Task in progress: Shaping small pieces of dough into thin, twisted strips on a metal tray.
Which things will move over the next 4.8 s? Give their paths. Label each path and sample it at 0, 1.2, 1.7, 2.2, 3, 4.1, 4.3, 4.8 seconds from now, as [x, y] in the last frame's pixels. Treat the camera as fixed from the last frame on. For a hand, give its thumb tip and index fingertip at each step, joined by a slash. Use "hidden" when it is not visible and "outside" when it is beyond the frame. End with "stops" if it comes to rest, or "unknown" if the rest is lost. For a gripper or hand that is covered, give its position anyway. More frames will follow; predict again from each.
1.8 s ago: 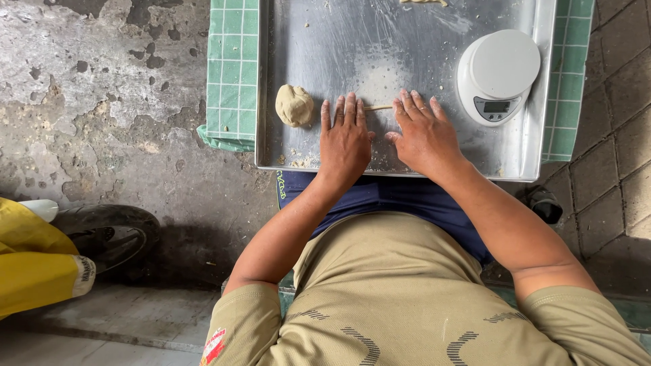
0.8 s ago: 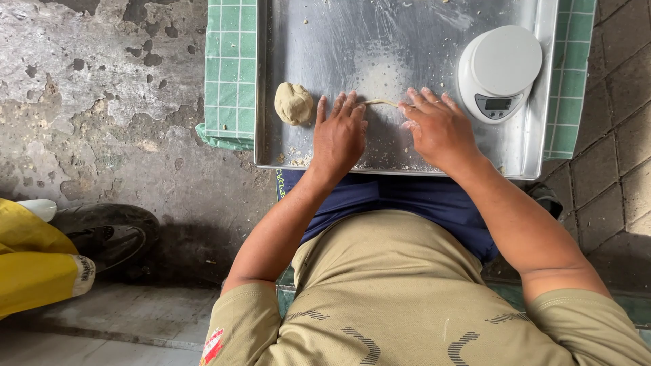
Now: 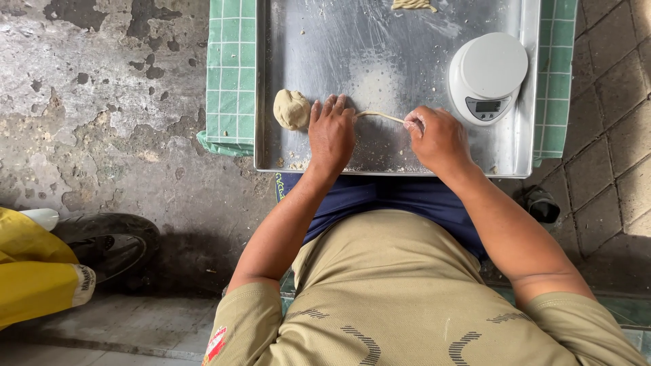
thin dough strip: [380, 115] [385, 126] [393, 135] [394, 124] [393, 126] [394, 128] stops
left hand: [353, 119]/[351, 114] [384, 131]/[385, 118] [387, 125]/[387, 125] [383, 124]/[383, 128] [385, 126]/[384, 122] [382, 122]/[384, 121] [383, 123]/[383, 122] [386, 135]/[384, 135]
right hand: [409, 125]/[411, 123] [386, 141]/[387, 134] [401, 141]/[402, 139] [410, 131]/[408, 129] stops

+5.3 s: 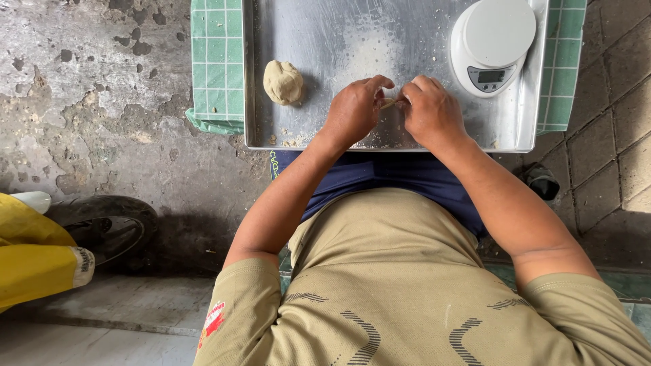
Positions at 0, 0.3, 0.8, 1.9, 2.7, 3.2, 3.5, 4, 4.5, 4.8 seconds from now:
left hand: [382, 98]/[389, 89] [378, 101]/[388, 85] [381, 102]/[389, 83] [377, 114]/[379, 103] [375, 99]/[379, 97] [371, 103]/[375, 107] stops
right hand: [403, 104]/[402, 101] [405, 101]/[402, 97] [392, 114]/[397, 103] [399, 105]/[399, 104] [400, 106]/[406, 106] [398, 105]/[398, 104] [399, 105]/[401, 104] [398, 110]/[400, 108] [398, 105]/[399, 105] [394, 105]/[397, 104]

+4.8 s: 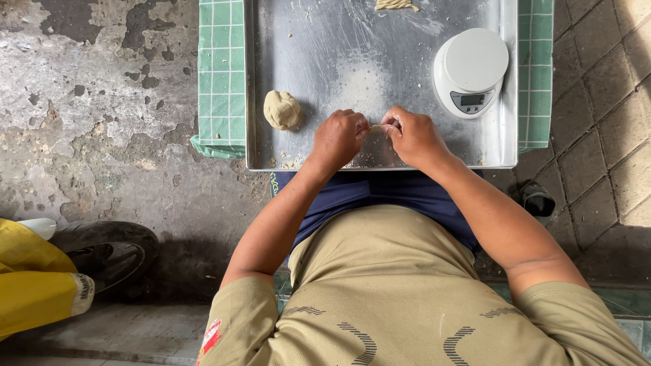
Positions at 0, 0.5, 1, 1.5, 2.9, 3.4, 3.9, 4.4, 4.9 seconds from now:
thin dough strip: [376, 127] [374, 127] [372, 125] [372, 127] [390, 49] [397, 11] stops
left hand: [363, 128]/[365, 130] [361, 130]/[364, 130] [359, 128]/[361, 126] [355, 128]/[356, 128] [362, 52]/[361, 58] [379, 12]/[379, 12] [384, 14]/[380, 12] [298, 87]/[290, 69] [295, 113]/[287, 97]
right hand: [383, 127]/[386, 126] [390, 122]/[386, 125] [385, 127]/[384, 125] [393, 130]/[390, 132] [410, 49]/[409, 51] [417, 11]/[415, 7] [410, 16]/[414, 13] [379, 166]/[378, 153] [371, 173]/[377, 173]

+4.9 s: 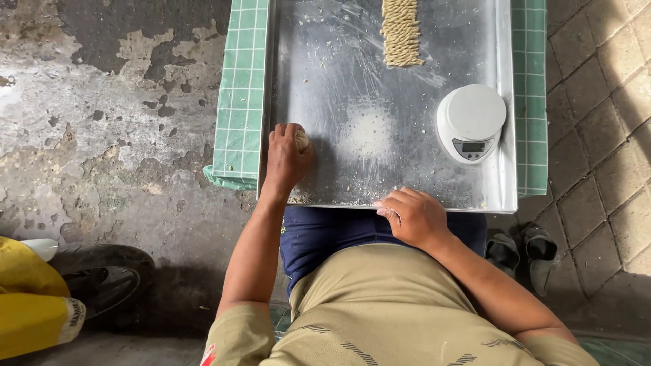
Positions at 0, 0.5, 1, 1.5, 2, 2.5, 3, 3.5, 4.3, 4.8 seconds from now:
large dough lump: [298, 139] [271, 82] [372, 203] [381, 208] [376, 208] [363, 210] [382, 211] [383, 191] [362, 191] [317, 157]
left hand: [306, 148]/[300, 133] [279, 93]/[248, 32] [370, 167]/[386, 152] [331, 172]/[386, 162] [399, 205]/[403, 191] [360, 169]/[374, 192] [324, 173]/[375, 150] [414, 212]/[394, 160] [365, 200]/[364, 186] [340, 164]/[322, 151]
right hand: [378, 209]/[383, 209] [379, 209]/[380, 208] [350, 223]/[365, 162] [355, 204]/[368, 207] [431, 167]/[383, 145] [356, 248]/[356, 166] [352, 216]/[367, 213] [455, 164]/[395, 125] [367, 195]/[370, 188] [401, 182]/[399, 175]

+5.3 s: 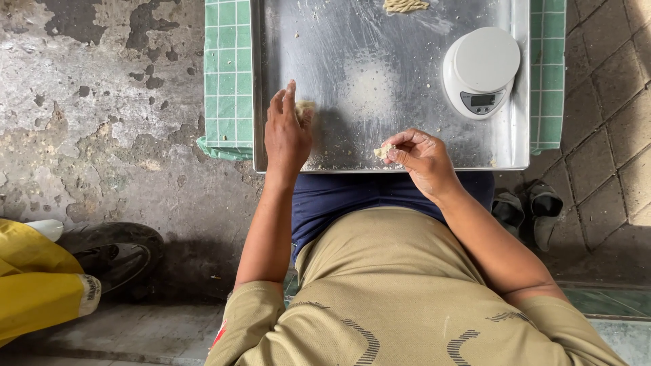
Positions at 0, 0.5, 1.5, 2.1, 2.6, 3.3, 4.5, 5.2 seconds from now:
small dough piece: [384, 151] [382, 149] [372, 154] [377, 156] [500, 49] [486, 62] stops
left hand: [308, 110]/[292, 83] [372, 160]/[370, 140] [370, 151]/[370, 151] [372, 152]/[373, 154] [369, 152]/[370, 144] [380, 164]/[375, 157] [299, 121]/[300, 119] [302, 121]/[291, 115]
right hand: [389, 151]/[391, 143] [387, 147]/[388, 141] [373, 157]/[376, 147] [382, 147]/[385, 150] [509, 55]/[503, 42] [384, 160]/[383, 157] [380, 161]/[381, 158] [377, 160]/[377, 157]

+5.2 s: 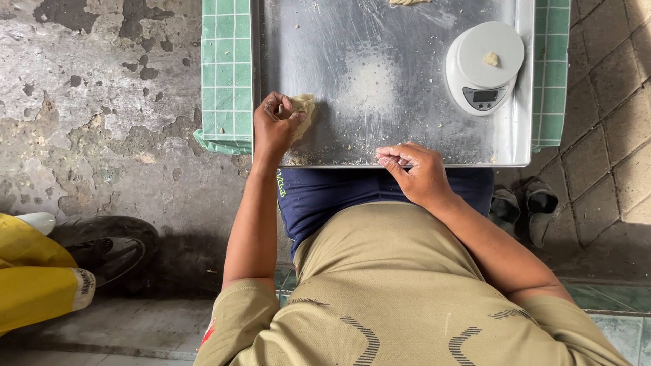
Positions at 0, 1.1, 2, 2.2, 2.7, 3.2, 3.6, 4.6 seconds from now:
large dough lump: [299, 114] [311, 111] [298, 115] [299, 120] [302, 103] [294, 93] [308, 120] [291, 99]
left hand: [303, 116]/[291, 110] [323, 105]/[314, 107] [304, 106]/[300, 110] [309, 112]/[299, 116] [303, 99]/[300, 105] [299, 79]/[293, 89] [320, 117]/[319, 116] [268, 60]/[284, 63]

